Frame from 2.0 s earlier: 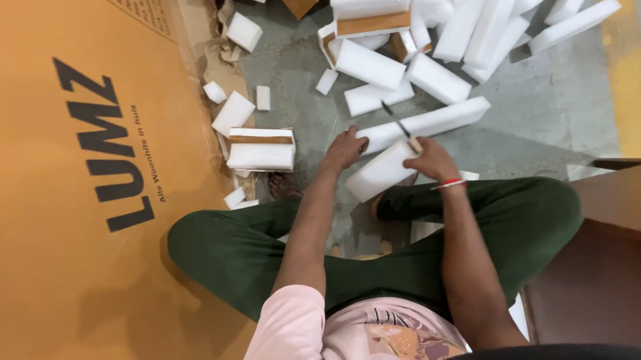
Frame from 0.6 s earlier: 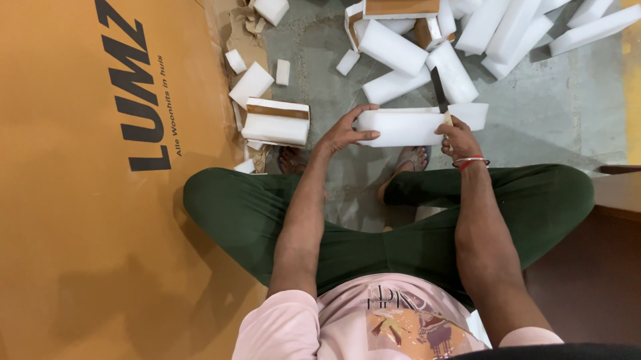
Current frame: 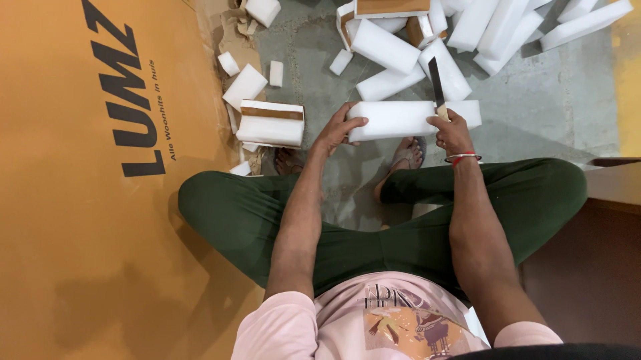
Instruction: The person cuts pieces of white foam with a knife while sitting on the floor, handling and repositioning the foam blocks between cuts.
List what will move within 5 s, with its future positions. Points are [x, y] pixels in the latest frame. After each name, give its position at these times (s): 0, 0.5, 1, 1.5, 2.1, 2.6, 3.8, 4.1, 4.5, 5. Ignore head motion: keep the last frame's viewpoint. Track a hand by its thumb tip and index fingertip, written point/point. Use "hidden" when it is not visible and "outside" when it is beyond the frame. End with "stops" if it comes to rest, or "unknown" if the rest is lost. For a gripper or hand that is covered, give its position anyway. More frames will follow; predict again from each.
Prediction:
knife with pale handle: [439, 93] [443, 89] [445, 89] [471, 120] [497, 103] [457, 95] [379, 124] [374, 128] stops
short white foam block: [393, 120] [392, 119] [392, 116] [421, 109] [427, 115] [390, 145] [334, 145] stops
medium white foam strip: [433, 112] [440, 110] [440, 106] [494, 76] [522, 67] [462, 55] [377, 120] [377, 121] [381, 120] [388, 120]
left hand: [365, 120]/[361, 106] [363, 118]/[360, 104] [366, 120]/[364, 102] [389, 130]/[385, 101] [392, 150]/[385, 92] [409, 148]/[383, 98] [359, 152]/[353, 115] stops
right hand: [429, 119]/[432, 115] [429, 113]/[432, 107] [428, 111]/[433, 105] [471, 101]/[456, 101] [480, 104]/[468, 92] [420, 117]/[429, 106] [385, 153]/[393, 147] [380, 159]/[387, 152] [384, 171]/[390, 163] [385, 166]/[390, 159]

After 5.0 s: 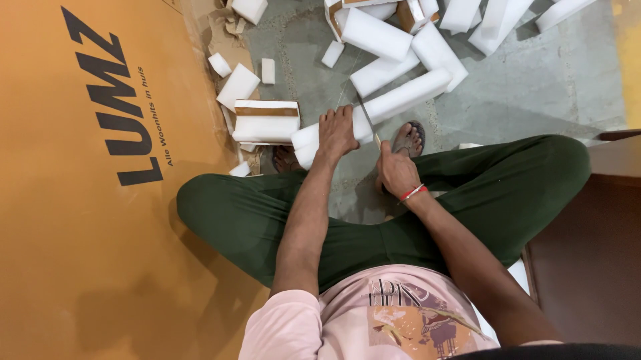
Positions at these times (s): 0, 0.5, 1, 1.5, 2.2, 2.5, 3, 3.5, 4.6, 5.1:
knife with pale handle: [370, 123] [366, 117] [372, 140] [373, 147] [368, 154] [366, 134] [419, 93] [416, 97] [442, 70] [460, 47]
short white foam block: [334, 141] [336, 147] [333, 148] [333, 149] [332, 151] [320, 140] [355, 143] [389, 148] [416, 126] [425, 104]
medium white foam strip: [374, 111] [386, 117] [407, 111] [407, 111] [407, 111] [407, 111] [407, 111] [407, 111] [407, 111] [393, 89]
white foam block piece: hidden hidden [327, 135] [327, 136] [326, 136] [314, 131] [346, 133] [355, 149] hidden hidden
left hand: [355, 145]/[350, 110] [357, 150]/[355, 122] [355, 153]/[350, 120] [354, 156]/[349, 122] [353, 157]/[350, 124] [347, 146]/[328, 108] [363, 131]/[349, 102] [364, 133]/[356, 119] [365, 117]/[355, 114] [367, 154]/[354, 127]
right hand: [382, 158]/[387, 150] [377, 149]/[382, 142] [382, 162]/[386, 156] [379, 167]/[384, 158] [370, 165]/[375, 160] [375, 157]/[380, 150] [390, 125]/[400, 114] [393, 127]/[404, 118] [426, 112]/[439, 89] [443, 90]/[462, 70]

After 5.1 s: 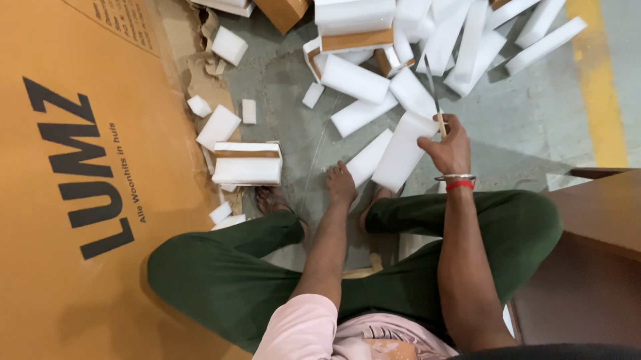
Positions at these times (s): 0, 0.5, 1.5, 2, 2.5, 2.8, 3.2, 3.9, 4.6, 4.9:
knife with pale handle: [436, 98] [467, 94] [452, 106] [454, 115] [448, 122] [450, 118] [448, 114] [421, 141] [456, 123] [466, 112]
short white foam block: [405, 151] [403, 135] [386, 129] [387, 131] [383, 137] [383, 136] [382, 136] [387, 135] [399, 136] [396, 144]
medium white foam strip: [369, 158] [364, 168] [340, 234] hidden hidden hidden hidden [362, 251] [367, 245] [361, 266]
left hand: [351, 187]/[337, 161] [354, 166]/[343, 132] [358, 170]/[343, 120] [360, 170]/[347, 125] [369, 176]/[345, 129] [368, 173]/[347, 128] [367, 173]/[350, 129] [364, 175]/[355, 134] [360, 180]/[355, 130] [356, 184]/[349, 124]
right hand: [421, 139]/[439, 119] [434, 123]/[443, 114] [426, 119]/[429, 115] [425, 122]/[429, 120] [418, 128]/[425, 128] [418, 127]/[424, 125] [417, 126]/[425, 121] [425, 122]/[413, 121] [437, 124]/[430, 117] [435, 135]/[438, 109]

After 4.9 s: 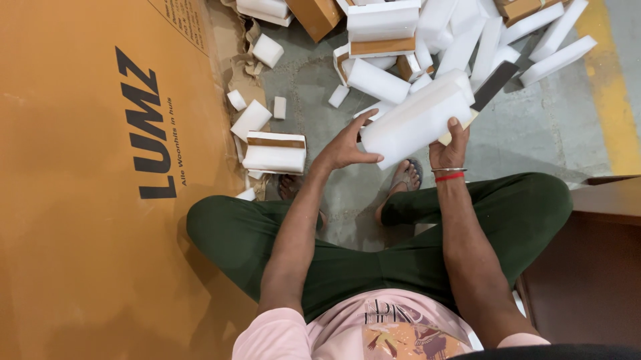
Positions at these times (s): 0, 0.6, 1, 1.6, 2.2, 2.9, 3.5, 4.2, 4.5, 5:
knife with pale handle: [483, 99] [435, 94] [421, 100] [329, 122] [321, 116] [320, 116] [320, 113] [319, 113] [315, 106] [340, 169]
short white foam block: [419, 127] [388, 147] [374, 145] [285, 138] [283, 139] [283, 141] [284, 140] [280, 139] [280, 140] [266, 125]
medium white foam strip: [413, 104] [392, 106] [381, 109] [286, 120] [281, 121] [282, 121] [285, 122] [281, 118] [281, 118] [254, 109]
small white foam offcut: hidden hidden hidden hidden hidden hidden [321, 99] [321, 99] [321, 99] [354, 138]
left hand: [381, 161]/[376, 110] [401, 153]/[381, 105] [388, 151]/[367, 109] [314, 143]/[299, 104] [311, 142]/[296, 101] [311, 139]/[296, 99] [313, 140]/[300, 101] [311, 137]/[295, 96] [310, 138]/[296, 96] [290, 122]/[262, 77]
right hand: [455, 118]/[456, 100] [399, 141]/[418, 105] [390, 143]/[407, 114] [343, 156]/[344, 141] [338, 155]/[339, 140] [340, 155]/[343, 149] [339, 149]/[342, 142] [342, 153]/[344, 145] [336, 142]/[338, 133] [355, 191]/[356, 180]

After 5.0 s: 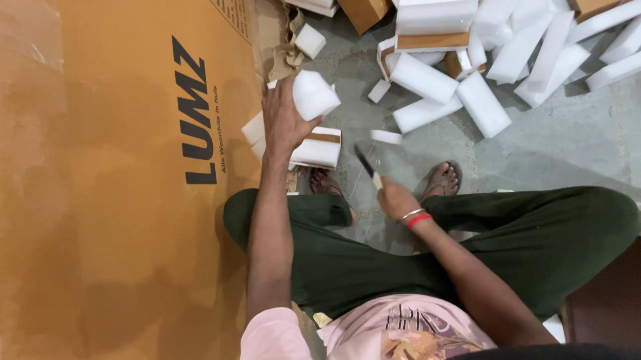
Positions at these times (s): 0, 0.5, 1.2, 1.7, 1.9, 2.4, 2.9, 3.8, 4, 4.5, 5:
knife with pale handle: [369, 168] [412, 87] [437, 124] [436, 121] [409, 134] [540, 75] [604, 125] [506, 305] [501, 306] [488, 308] [532, 237]
short white foam block: [298, 120] [335, 129] [362, 152] [380, 172] [369, 178] [352, 175] [357, 170] [346, 190] [347, 191] [348, 189] [360, 176]
medium white foam strip: [287, 103] [336, 109] [362, 125] [374, 158] [365, 165] [492, 33] hidden hidden hidden hidden hidden
small white foam offcut: [386, 137] [440, 152] stops
long white foam strip: hidden hidden hidden hidden hidden hidden hidden outside outside [481, 338] [525, 319]
left hand: [322, 117]/[297, 71] [358, 142]/[351, 90] [382, 158]/[369, 104] [391, 171]/[379, 141] [384, 181]/[377, 148] [365, 176]/[364, 147] [369, 168]/[366, 137] [362, 186]/[359, 155] [365, 187]/[360, 155] [365, 183]/[361, 153] [378, 173]/[377, 138]
right hand: [382, 191]/[383, 180] [388, 121]/[392, 114] [411, 150]/[412, 141] [416, 157]/[416, 140] [405, 172]/[412, 145] [513, 74]/[517, 84] [572, 163]/[563, 147] [482, 326]/[497, 317] [472, 330]/[493, 322] [472, 330]/[492, 322] [511, 255]/[537, 236]

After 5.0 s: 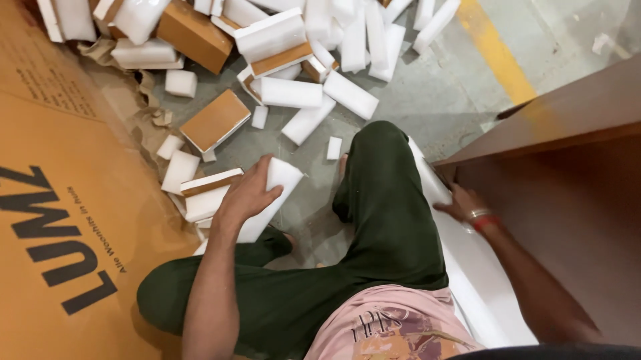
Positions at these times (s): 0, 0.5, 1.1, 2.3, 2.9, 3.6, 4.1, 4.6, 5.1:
knife with pale handle: [444, 182] [404, 145] [339, 86] [353, 105] [366, 100] [364, 98] stops
short white foam block: [266, 198] [266, 176] [253, 164] [287, 200] [323, 151] [312, 141] [311, 142] [308, 142] [303, 139]
long white foam strip: [466, 255] [533, 144] [425, 73] [410, 94] [381, 93] [381, 95] [378, 98] [378, 97] [405, 82]
left hand: [281, 188]/[268, 156] [277, 174]/[264, 139] [260, 160]/[240, 127] [292, 195]/[281, 164] [252, 152]/[268, 148] [291, 187]/[260, 132] [291, 185]/[261, 135] [286, 184]/[263, 138] [286, 178]/[258, 135]
right hand: [434, 205]/[448, 180] [413, 146]/[412, 132] [372, 99]/[360, 73] [342, 132]/[338, 108] [352, 134]/[350, 102] [350, 126]/[347, 100] [345, 127]/[346, 104] [344, 127]/[346, 104] [341, 120]/[345, 114]

